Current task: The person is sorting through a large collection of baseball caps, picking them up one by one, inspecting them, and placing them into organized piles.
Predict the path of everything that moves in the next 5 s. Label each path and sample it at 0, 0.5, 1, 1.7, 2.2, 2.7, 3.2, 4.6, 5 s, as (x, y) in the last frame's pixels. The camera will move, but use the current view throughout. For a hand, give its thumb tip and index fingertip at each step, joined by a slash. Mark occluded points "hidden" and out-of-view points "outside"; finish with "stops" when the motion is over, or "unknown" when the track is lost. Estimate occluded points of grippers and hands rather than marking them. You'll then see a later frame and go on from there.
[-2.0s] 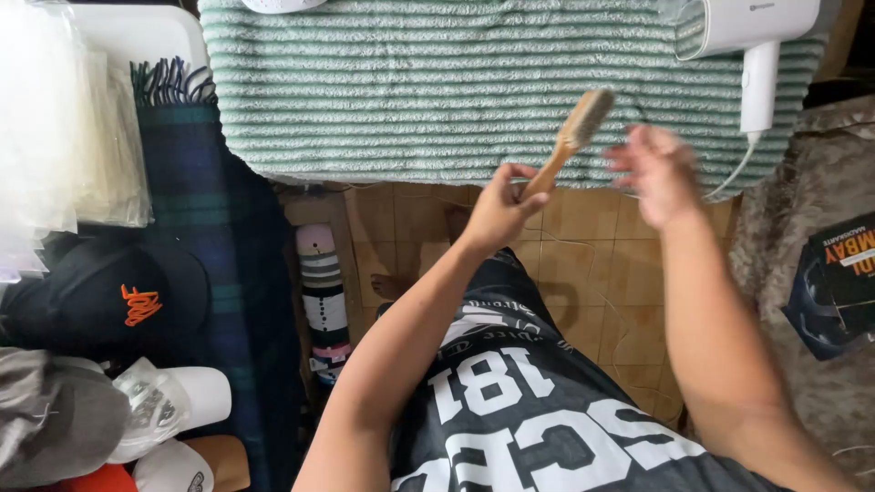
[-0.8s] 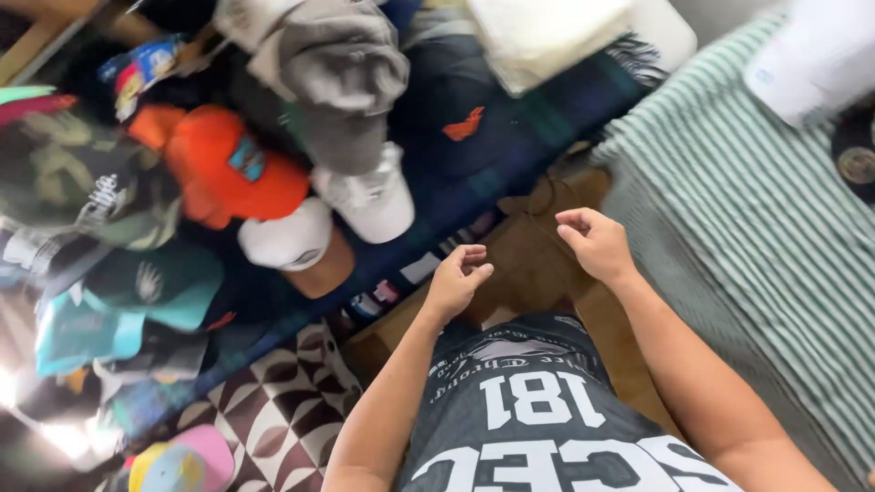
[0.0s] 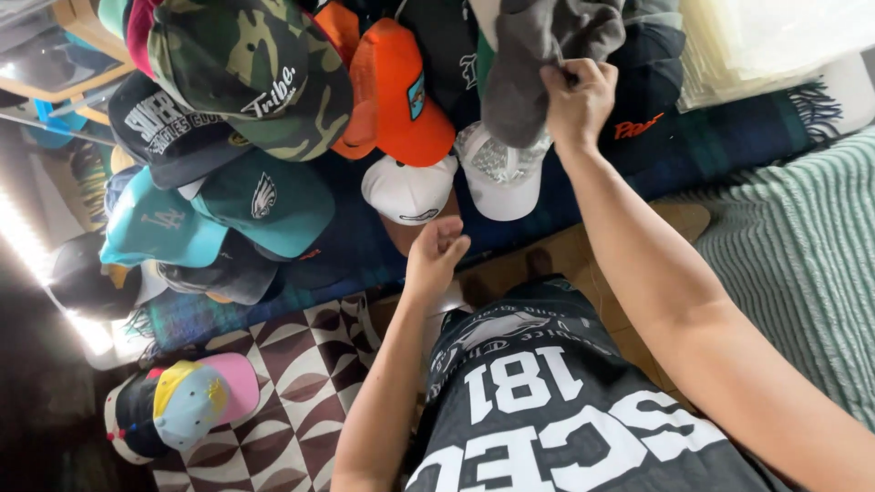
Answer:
dark gray soft cap: (544, 61) (567, 58) (589, 154) (784, 131) (793, 104) (863, 53) hidden hidden hidden
gray cap with white embroidery: hidden outside outside (572, 12) (576, 12) (632, 111) (777, 112) (760, 132) (760, 132)
cream cap with green brim: (487, 41) (487, 41) (487, 41) (487, 41) (487, 41) (487, 41) (529, 34) (622, 37) (533, 70)
left hand: (465, 238)/(459, 221) (546, 153)/(445, 54) (559, 117)/(538, 87) (532, 80)/(501, 52) (523, 45)/(526, 62) (610, 103)/(614, 103) (509, 82)/(489, 76) (577, 114)/(556, 48) (563, 140)/(553, 73)
right hand: (547, 69)/(560, 67) (606, 35)/(612, 52) (601, 151)/(585, 110) (821, 105)/(816, 116) (833, 85)/outside (678, 136)/(710, 52) (759, 139)/(812, 116) (677, 89)/(677, 69) (583, 196)/(558, 158)

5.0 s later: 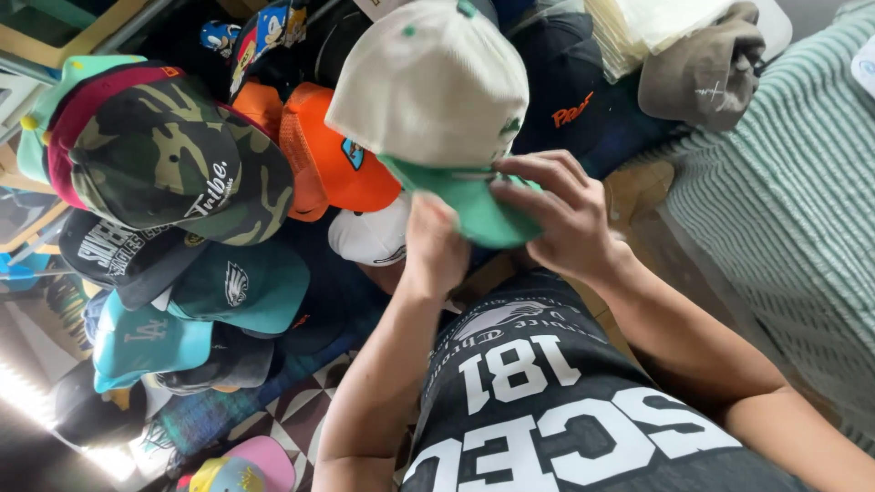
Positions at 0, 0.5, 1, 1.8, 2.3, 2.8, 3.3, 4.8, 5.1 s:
cream cap with green brim: (437, 116) (569, 110) (444, 132) (287, 458) (233, 490) stops
black cap with white brim and script logo: hidden (437, 53) (437, 53) (437, 53) (437, 53) (437, 53) (438, 60) (419, 141) (333, 243)
left hand: (484, 175)/(458, 111) (531, 149)/(521, 133) (472, 253)/(450, 225) (334, 468)/(330, 478) (244, 489)/(270, 467) (332, 418)/(332, 411) (352, 301)/(346, 288) (417, 224)/(412, 208) (350, 321)/(341, 307)
right hand: (524, 216)/(490, 186) (619, 192)/(630, 154) (529, 186)/(521, 137) (300, 447)/(284, 428) (330, 402)/(327, 389) (337, 356)/(333, 340) (441, 143)/(442, 119) (510, 188)/(523, 155) (409, 226)/(381, 218)

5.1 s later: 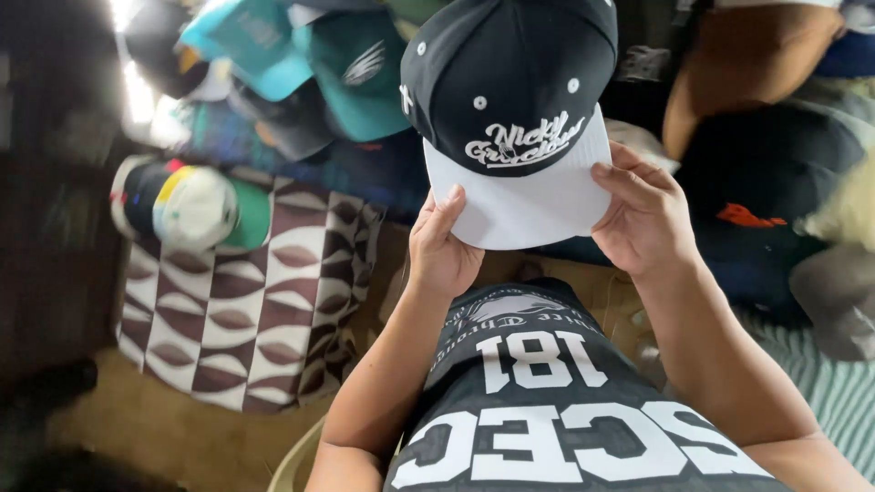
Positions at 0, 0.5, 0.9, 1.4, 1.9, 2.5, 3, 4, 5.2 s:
black cap with white brim and script logo: (513, 116) (286, 241) (247, 223) (214, 221) stops
brown cap with round leather patch: (745, 61) (745, 61) (745, 61) (745, 61) (745, 61) (725, 78) (762, 155) (652, 145) (642, 177)
left hand: (457, 190)/(463, 172) (296, 283)/(278, 279) (264, 252)/(256, 265) (227, 219)/(242, 223) (313, 227)/(311, 219) (554, 212)/(557, 195) (688, 212)/(664, 170) (602, 148)/(632, 149) (690, 241)/(682, 197)
right hand: (594, 169)/(575, 138) (318, 227)/(309, 200) (255, 213)/(246, 183) (264, 235)/(252, 220) (407, 179)/(404, 167) (679, 139)/(686, 129) outside (806, 198)/(810, 192) (720, 236)/(727, 230)

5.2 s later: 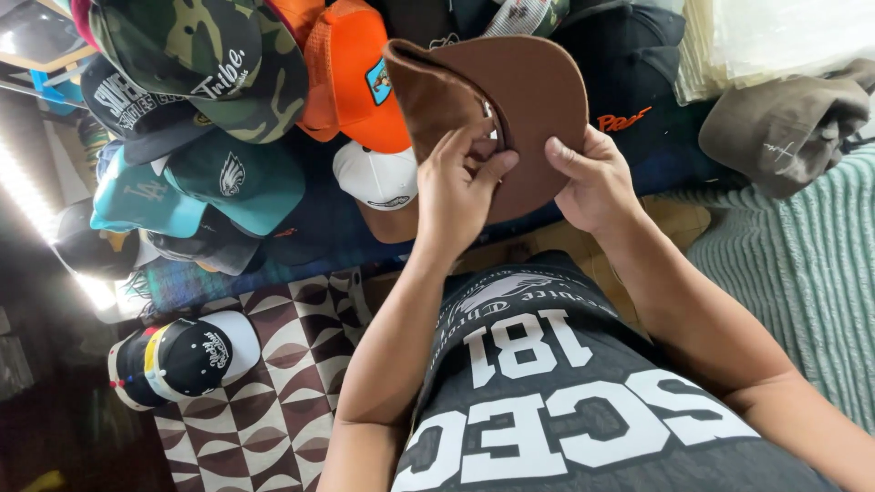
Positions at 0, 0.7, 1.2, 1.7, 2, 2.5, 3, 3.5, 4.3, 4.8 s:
brown cap with round leather patch: (492, 123) (495, 107) (437, 115) (441, 116) (425, 128) (384, 152) (388, 147) (385, 163) (366, 180) (307, 184)
left hand: (521, 158)/(495, 126) (376, 153)/(374, 139) (355, 146)/(394, 109) (337, 169)/(396, 141) (346, 175)/(390, 145) (357, 206)/(368, 173) (366, 192)/(369, 168) (343, 197)/(359, 182) (480, 285)/(422, 215) (262, 230)/(241, 206)
right hand: (544, 140)/(543, 132) (590, 115)/(588, 105) (461, 253)/(461, 170) (526, 31)/(515, 38) (518, 28)/(502, 33) (476, 52)/(467, 47) (468, 144)/(460, 120) (473, 161)/(463, 163) (438, 208)/(427, 217) (382, 240)/(364, 263)

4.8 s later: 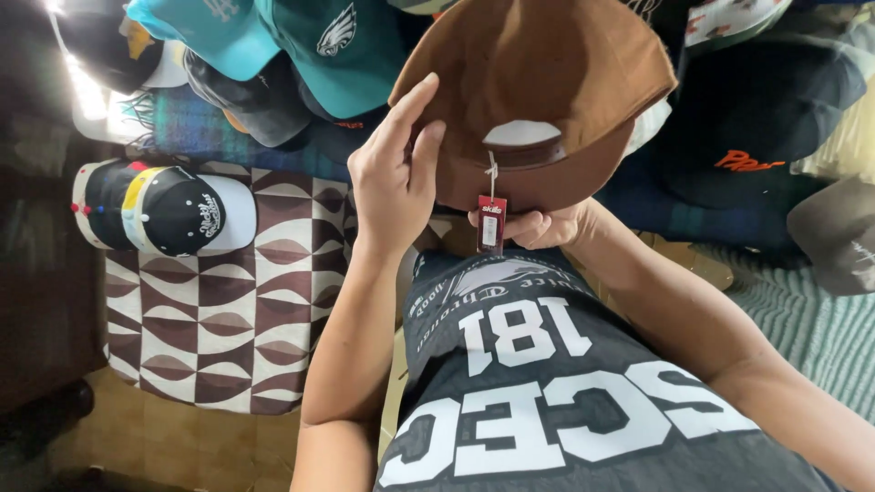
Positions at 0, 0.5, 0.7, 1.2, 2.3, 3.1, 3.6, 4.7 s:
brown cap with round leather patch: (533, 96) (540, 93) (580, 82) (537, 66) (667, 74) (720, 180) (760, 155) (757, 161)
camo mesh cap with rooster: (731, 19) (731, 19) (731, 19) (731, 19) (731, 19) (731, 19) (731, 19) (756, 3)
left hand: (436, 123)/(432, 84) (439, 75)/(434, 30) (439, 114)/(465, 18) (441, 41)/(485, 48) (610, 78)/(633, 116) (711, 163)/(704, 139) (747, 166)/(782, 83) (722, 42)/(719, 25)
right hand: (497, 185)/(472, 202) (485, 168)/(461, 183) (518, 136)/(496, 135) (570, 145)/(588, 125) (672, 185)/(690, 172) (713, 225)/(716, 221) (745, 186)/(740, 215) (694, 193)/(698, 185)

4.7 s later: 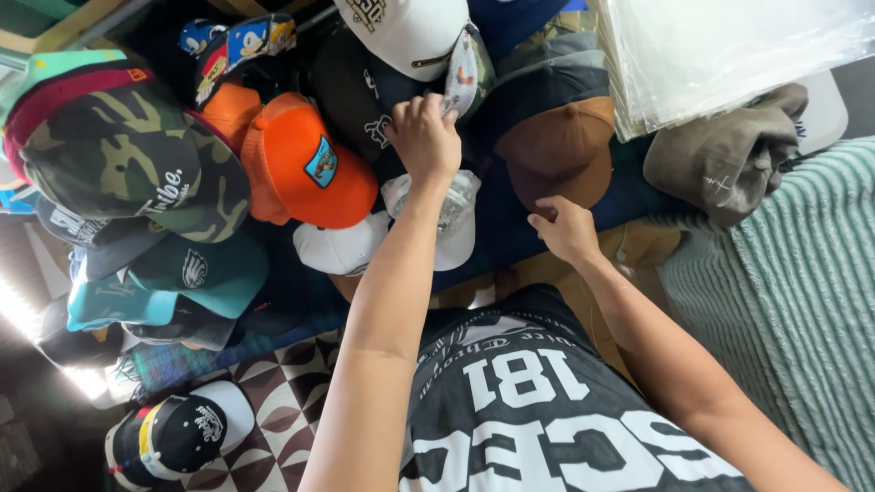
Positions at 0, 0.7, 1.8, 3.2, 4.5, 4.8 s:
camo mesh cap with rooster: (462, 75) (424, 133) (430, 225) outside hidden hidden
white cap with navy brim and tomahawk: (403, 34) (403, 34) (403, 34) (403, 34) (418, 117) (386, 136)
left hand: (455, 115)/(443, 107) (331, 206)/(352, 152) (332, 250)/(375, 249) (659, 289)/(653, 272) (308, 126)/(330, 111) (251, 167)/(294, 144)
right hand: (534, 218)/(539, 205) (475, 187)/(480, 192) (446, 318)/(451, 313) outside (456, 196)/(459, 165) (360, 261)/(361, 210)

